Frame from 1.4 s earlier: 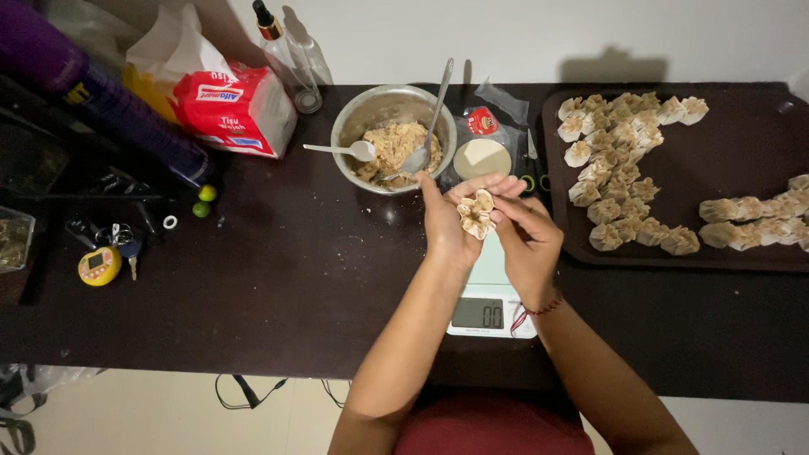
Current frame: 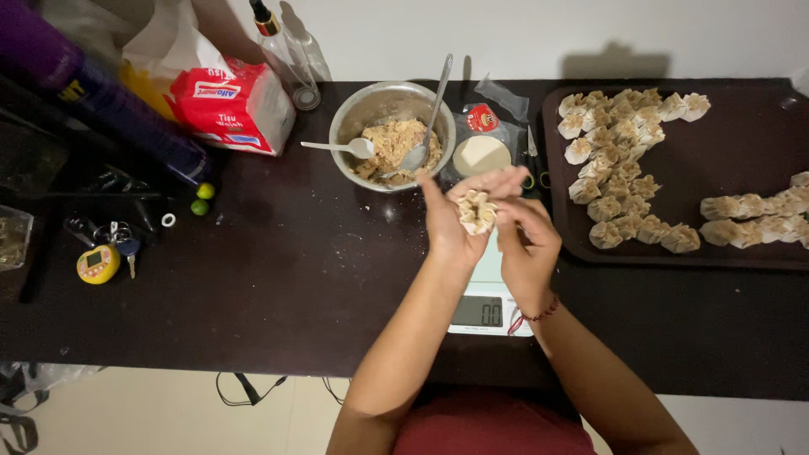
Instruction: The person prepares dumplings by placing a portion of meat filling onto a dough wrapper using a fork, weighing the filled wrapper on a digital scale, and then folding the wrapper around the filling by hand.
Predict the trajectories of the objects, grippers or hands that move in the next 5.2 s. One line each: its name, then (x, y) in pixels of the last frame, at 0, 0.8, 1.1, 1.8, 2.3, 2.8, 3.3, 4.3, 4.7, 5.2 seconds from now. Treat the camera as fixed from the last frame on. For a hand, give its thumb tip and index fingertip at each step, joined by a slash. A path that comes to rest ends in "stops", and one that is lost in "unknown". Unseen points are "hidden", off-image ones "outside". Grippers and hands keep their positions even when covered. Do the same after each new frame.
pleated dumpling: (475, 212) (499, 208) (498, 204) (485, 195) (498, 210) (501, 208) (487, 203) (497, 213) (489, 210) (490, 209)
left hand: (421, 174)/(505, 167) (533, 248)/(524, 166) (540, 223)/(534, 189) (524, 195)/(515, 180) (539, 231)/(524, 218) (546, 228)/(528, 210) (532, 197)/(502, 199) (550, 232)/(533, 209) (536, 206)/(509, 211) (539, 212)/(509, 214)
right hand: (500, 209)/(496, 201) (516, 211)/(514, 192) (524, 208)/(524, 194) (503, 217)/(508, 197) (517, 222)/(520, 204) (505, 218)/(504, 187) (529, 209)/(520, 193) (516, 209)/(517, 184) (504, 223)/(509, 196) (510, 228)/(517, 195)

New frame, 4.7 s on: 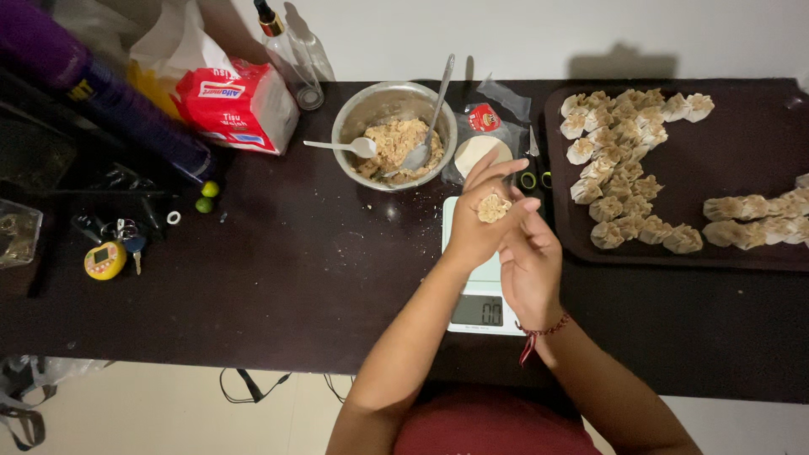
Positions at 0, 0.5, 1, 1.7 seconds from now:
pleated dumpling: (492, 207) (492, 207) (511, 204) (631, 231)
left hand: (538, 203)/(512, 208) (541, 209)/(511, 211) (551, 214)/(529, 198) (626, 238)/(639, 215)
right hand: (506, 221)/(512, 194) (513, 225)/(519, 193) (523, 216)/(532, 190) (616, 242)/(624, 247)

